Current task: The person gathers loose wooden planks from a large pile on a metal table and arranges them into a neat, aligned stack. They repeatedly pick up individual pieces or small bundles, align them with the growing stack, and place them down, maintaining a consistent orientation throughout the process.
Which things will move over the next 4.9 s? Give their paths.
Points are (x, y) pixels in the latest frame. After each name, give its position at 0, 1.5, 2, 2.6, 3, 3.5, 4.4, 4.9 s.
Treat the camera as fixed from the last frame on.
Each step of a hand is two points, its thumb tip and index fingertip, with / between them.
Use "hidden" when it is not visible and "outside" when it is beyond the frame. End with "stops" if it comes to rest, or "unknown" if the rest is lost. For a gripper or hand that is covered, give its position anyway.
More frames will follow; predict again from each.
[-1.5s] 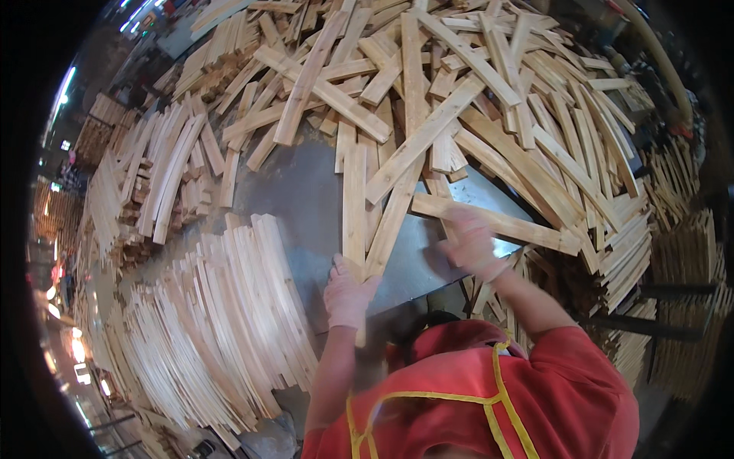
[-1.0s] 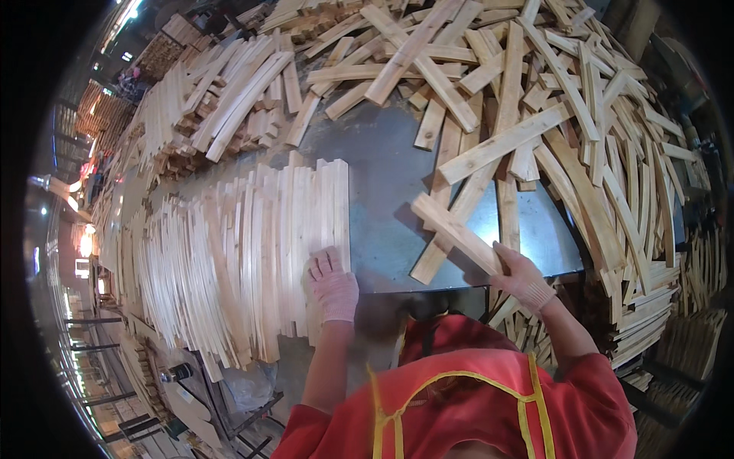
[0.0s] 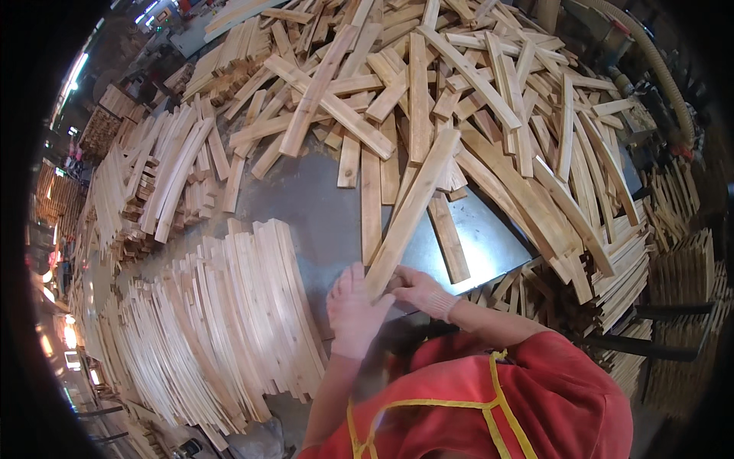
wide pale plank: (413, 213) (264, 281) hidden hidden hidden hidden hidden hidden
long brown plank: (398, 218) (313, 284) (305, 274) stops
light wooden plank: (370, 204) (370, 204) (370, 204) (340, 277) (321, 281) (314, 278) (314, 278) hidden
long pale plank: hidden (475, 259) (475, 259) (437, 247) (331, 276) (321, 275) hidden hidden
tan knotty plank: hidden (374, 256) (374, 256) (374, 256) (374, 256) (404, 201) (312, 291) hidden
tan wooden plank: (419, 98) (419, 98) (419, 98) (419, 98) (419, 98) (419, 98) (429, 192) (323, 275)
left hand: (380, 298)/(356, 263) (299, 345)/(300, 340) (355, 264)/(325, 240) (365, 357)/(361, 341) (357, 338)/(329, 321) (346, 342)/(323, 318) (353, 333)/(324, 314) (347, 318)/(327, 297)
right hand: (393, 285)/(392, 273) (328, 322)/(331, 305) (407, 127)/(407, 108) (447, 278)/(449, 239) (339, 283)/(341, 275) (406, 247)/(410, 238) (428, 283)/(424, 262) (333, 220)/(336, 206)

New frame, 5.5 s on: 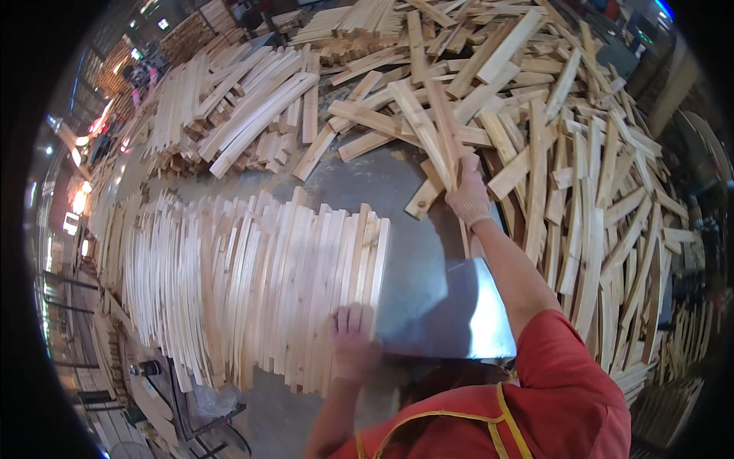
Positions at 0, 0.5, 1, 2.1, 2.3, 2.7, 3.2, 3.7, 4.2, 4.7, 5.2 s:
pinkish streaked plank: (453, 149) (394, 309) (394, 297) hidden hidden hidden hidden hidden hidden hidden hidden
long tan plank: (501, 275) (501, 275) (501, 275) (432, 306) (407, 284) (407, 282) hidden hidden hidden hidden hidden
pale plank with dark knot: (425, 195) (425, 195) (425, 195) (425, 195) (425, 195) (430, 140) (429, 327) (428, 318) hidden hidden hidden
light wooden plank: hidden hidden hidden hidden hidden hidden (514, 235) (514, 229) (421, 298) (418, 306) (418, 306)
broad light plank: hidden hidden hidden hidden hidden hidden hidden (602, 260) (602, 260) (514, 299) (461, 349)
left hand: (375, 335)/(368, 308) (393, 329)/(378, 300) (387, 330)/(380, 308) (407, 340)/(395, 313) (407, 345)/(399, 319) (402, 345)/(397, 319) (402, 340)/(393, 314) (408, 347)/(399, 316) (418, 351)/(407, 321) (416, 356)/(399, 331) (345, 410)/(336, 398)
right hand: (447, 197)/(466, 163) (401, 342)/(401, 326) (528, 191)/(544, 179) (428, 319)/(434, 299) (430, 243)/(429, 242) (434, 132)/(436, 134) (411, 350)/(415, 326) (516, 248)/(529, 226) (471, 278)/(475, 251) (539, 278)/(546, 261) (485, 305)/(489, 293)

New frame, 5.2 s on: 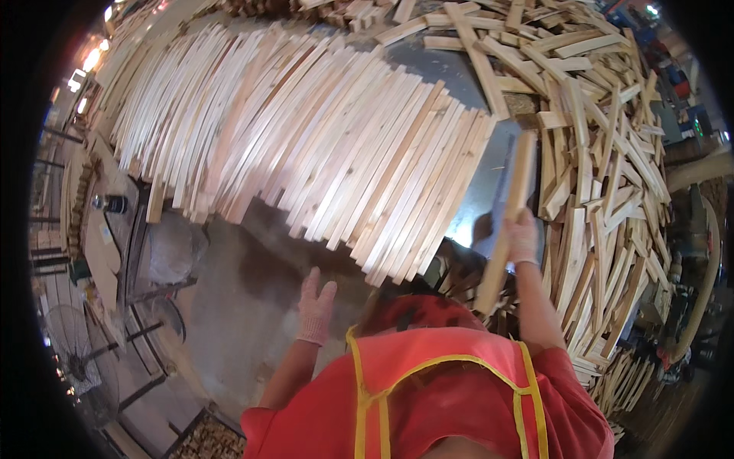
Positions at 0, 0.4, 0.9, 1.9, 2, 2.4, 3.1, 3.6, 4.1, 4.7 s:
broad light plank: (508, 220) (505, 191) hidden hidden hidden hidden hidden hidden hidden hidden
bundle of aligned planks: (430, 189) (456, 194) (469, 185) (435, 187) (433, 186) (411, 179) (440, 163) (401, 33) outside outside
left hand: (332, 281)/(323, 268) (405, 276)/(404, 281) (459, 183)/(423, 166) (384, 200)/(388, 175) (348, 221)/(342, 191) (286, 224)/(293, 229) (405, 218)/(367, 183) (350, 90)/(316, 61) outside (322, 28)/(311, 6)
right hand: (506, 218)/(510, 211) (485, 198)/(492, 188) (489, 177)/(489, 168) (475, 219)/(479, 201) (471, 214)/(477, 194) (466, 211)/(473, 199) (488, 194)/(486, 193) (466, 39)/(463, 36) outside (460, 93)/(456, 95)

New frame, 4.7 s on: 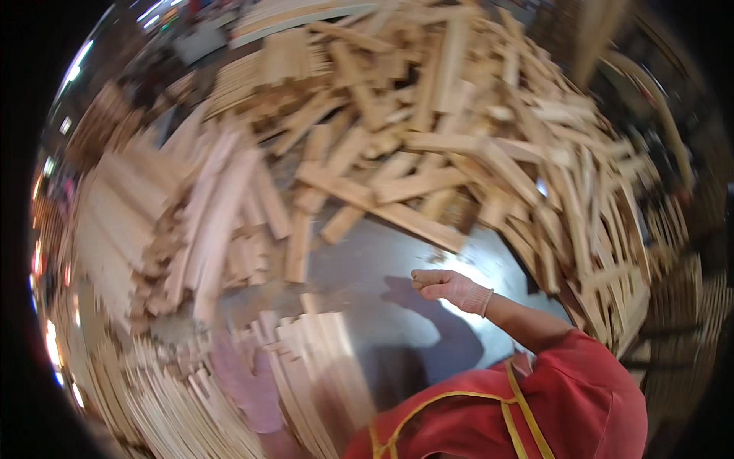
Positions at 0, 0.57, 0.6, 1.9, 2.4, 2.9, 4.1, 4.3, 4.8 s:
brown-marked plank: hidden hidden hidden (409, 366) (376, 396) hidden hidden hidden hidden
light wooden plank: hidden (560, 232) (561, 231) (453, 364) (385, 362) (444, 349) hidden hidden hidden
narrow tan plank: hidden hidden hidden hidden hidden hidden (601, 287) (599, 283) (506, 345)
left hand: (262, 354)/(224, 336) (463, 387)/(446, 361) (467, 387)/(451, 361) (422, 428)/(414, 407) (428, 415)/(402, 399) (403, 405)/(379, 386) (365, 401)/(352, 379) (368, 396)/(352, 378) (370, 398)/(348, 384)
right hand: (424, 293)/(413, 281) (560, 238)/(567, 217) (563, 237)/(567, 217) (449, 366)/(449, 354) (432, 391)/(406, 381) (464, 404)/(454, 400) (598, 300)/(602, 283) (589, 290)/(590, 276) (509, 358)/(504, 339)

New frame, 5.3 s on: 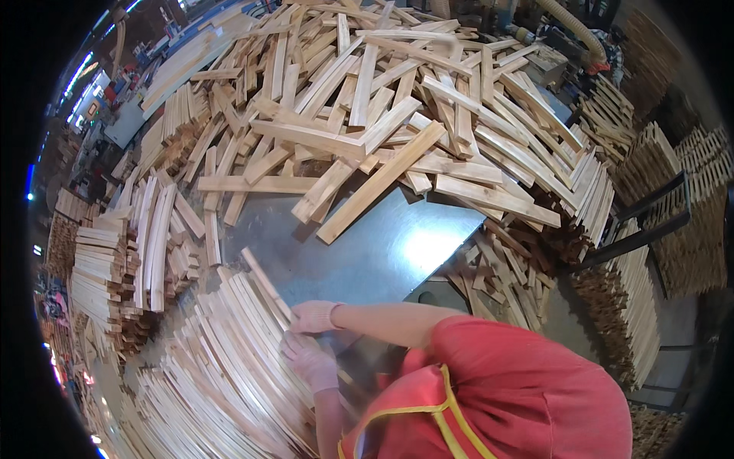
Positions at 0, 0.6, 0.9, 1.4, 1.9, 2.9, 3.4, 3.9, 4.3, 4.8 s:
pale wooden plank: (356, 158) (356, 158) (340, 167) (383, 235) (334, 299) hidden hidden hidden hidden hidden
knotty pale plank: (497, 200) (499, 199) (500, 201) (451, 215) (347, 297) hidden hidden hidden hidden hidden
light wooden plank: hidden hidden hidden hidden hidden (491, 191) (478, 181) (405, 271) (324, 293) hidden
left hand: (321, 342)/(294, 332) (306, 238)/(279, 206) (339, 240)/(314, 209) (372, 322)/(347, 304) (354, 332)/(316, 316) (332, 326)/(298, 313) (363, 279)/(333, 265) (391, 284)/(390, 276) (347, 334)/(330, 325) (347, 307)/(323, 295)
right hand: (294, 330)/(297, 317) (460, 221)/(460, 197) (467, 209)/(463, 191) (460, 230)/(440, 210) (315, 281)/(321, 282) (470, 196)/(476, 171) (477, 187)/(480, 171) (422, 324)/(415, 322) (415, 312)/(407, 299) (411, 255)/(405, 248)

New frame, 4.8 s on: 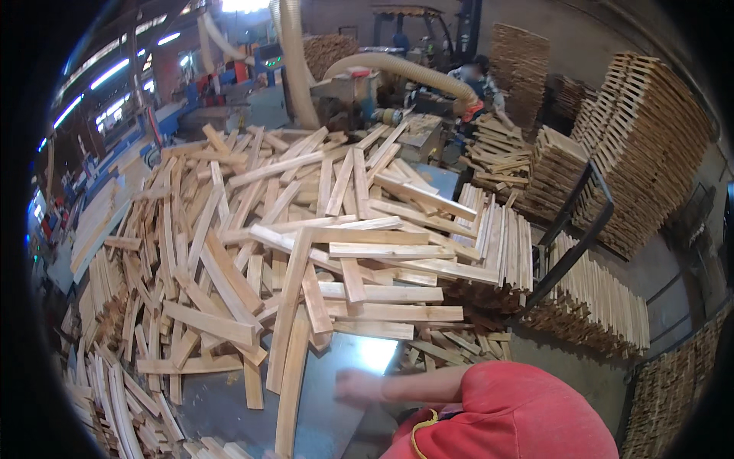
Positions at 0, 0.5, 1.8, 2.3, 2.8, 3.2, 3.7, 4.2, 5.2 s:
golden brown plank: (291, 384) (316, 375) outside hidden hidden hidden hidden hidden hidden
pair of wide tan planks: (229, 287) (229, 287) (229, 287) (214, 331) (278, 419) (280, 418) (316, 423) (276, 456) hidden
whitish wooden plank: hidden hidden hidden hidden hidden (351, 280) (333, 273) (316, 400) (270, 446)
left hand: outside/(278, 455) (331, 427)/(304, 416) outside outside (333, 452)/(289, 454) (332, 453)/(298, 455) (333, 444)/(307, 442) outside outside
right hand: (344, 398)/(337, 394) (339, 343)/(334, 338) (268, 445)/(261, 437) (244, 353)/(243, 355) outside (345, 345)/(342, 327) (379, 299)/(373, 280) (394, 416)/(365, 397) (406, 313)/(400, 289)

